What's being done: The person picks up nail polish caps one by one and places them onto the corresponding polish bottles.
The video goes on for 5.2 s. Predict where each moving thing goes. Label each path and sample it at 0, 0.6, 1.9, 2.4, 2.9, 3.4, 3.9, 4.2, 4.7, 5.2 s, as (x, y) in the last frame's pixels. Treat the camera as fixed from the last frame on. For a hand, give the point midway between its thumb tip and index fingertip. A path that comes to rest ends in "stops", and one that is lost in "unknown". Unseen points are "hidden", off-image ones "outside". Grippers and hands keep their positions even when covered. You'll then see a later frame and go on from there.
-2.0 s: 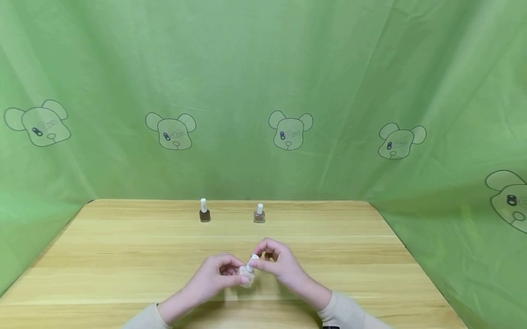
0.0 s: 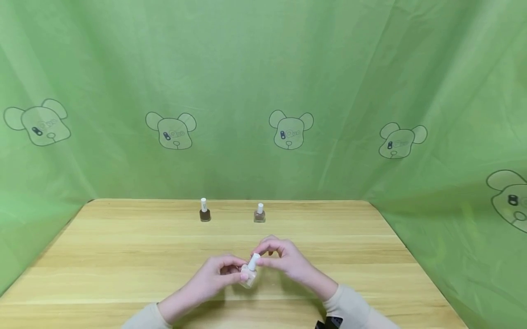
pale nail polish bottle with white cap: (249, 271) (249, 270) (250, 270) (251, 271) (252, 273) (251, 270) (252, 272) (252, 273) (253, 265) (265, 240)
left hand: (261, 271) (262, 268) (262, 270) (262, 269) (263, 273) (262, 268) (262, 272) (262, 274) (265, 266) (277, 242)
right hand: (267, 256) (265, 258) (264, 255) (265, 256) (265, 257) (264, 256) (267, 260) (267, 261) (269, 251) (317, 230)

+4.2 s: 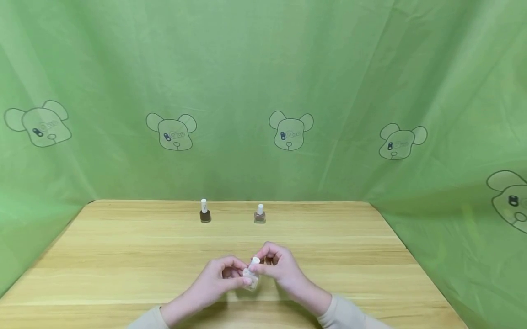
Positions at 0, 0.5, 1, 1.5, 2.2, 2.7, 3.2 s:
pale nail polish bottle with white cap: (252, 274) (253, 265) (266, 241) (288, 226) (309, 216) (313, 219) (313, 220)
left hand: (262, 274) (266, 267) (278, 243) (300, 227) (320, 218) (324, 221) (323, 221)
right hand: (267, 262) (269, 252) (318, 231) (363, 227) (398, 229) (408, 231) (403, 231)

